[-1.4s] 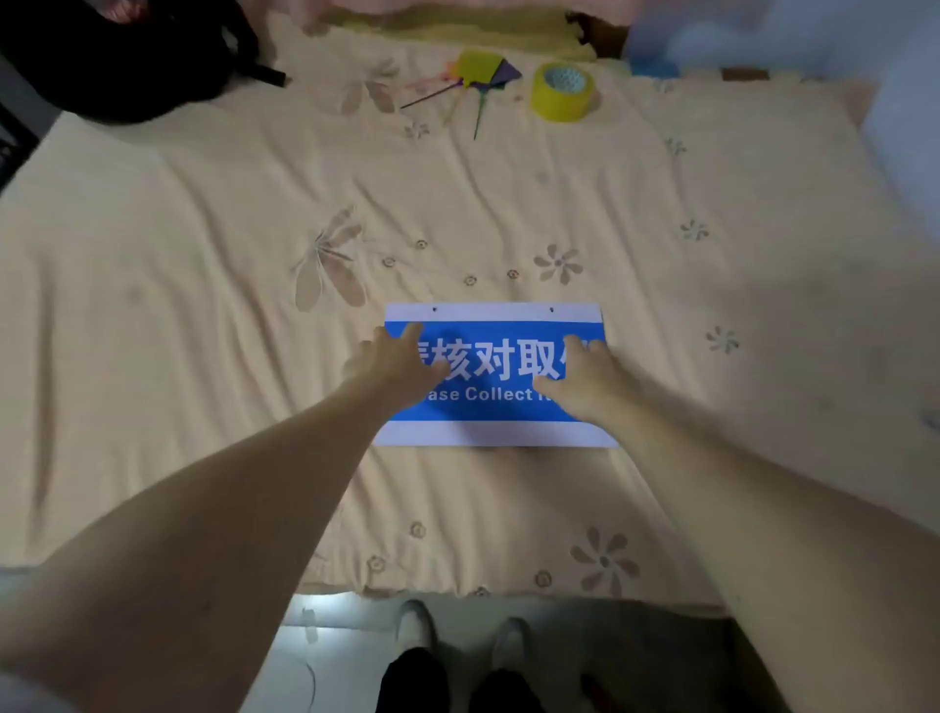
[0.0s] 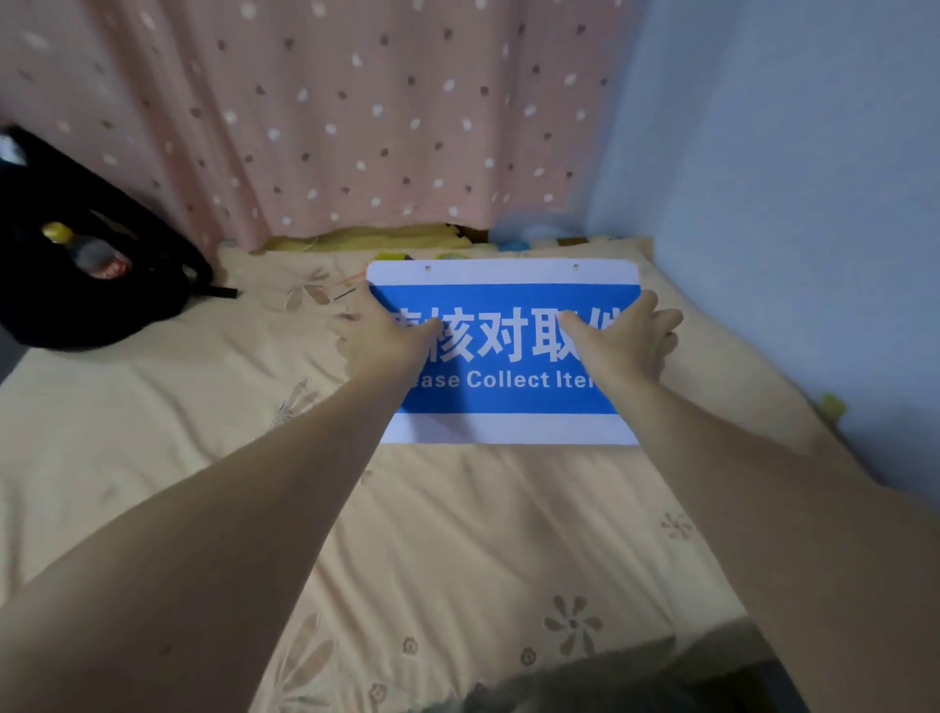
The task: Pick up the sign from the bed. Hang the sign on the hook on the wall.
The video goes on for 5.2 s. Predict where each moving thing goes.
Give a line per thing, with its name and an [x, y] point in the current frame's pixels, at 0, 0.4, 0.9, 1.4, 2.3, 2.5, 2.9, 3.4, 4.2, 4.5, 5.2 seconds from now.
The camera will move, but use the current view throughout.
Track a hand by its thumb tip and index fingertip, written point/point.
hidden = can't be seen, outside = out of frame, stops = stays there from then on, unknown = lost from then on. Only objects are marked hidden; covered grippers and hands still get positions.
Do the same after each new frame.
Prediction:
blue and white sign: [504, 350] [883, 232] hidden hidden hidden hidden hidden hidden hidden hidden hidden
left hand: [434, 314]/[374, 285] [803, 149]/[674, 111] unknown
right hand: [566, 309]/[632, 301] outside unknown

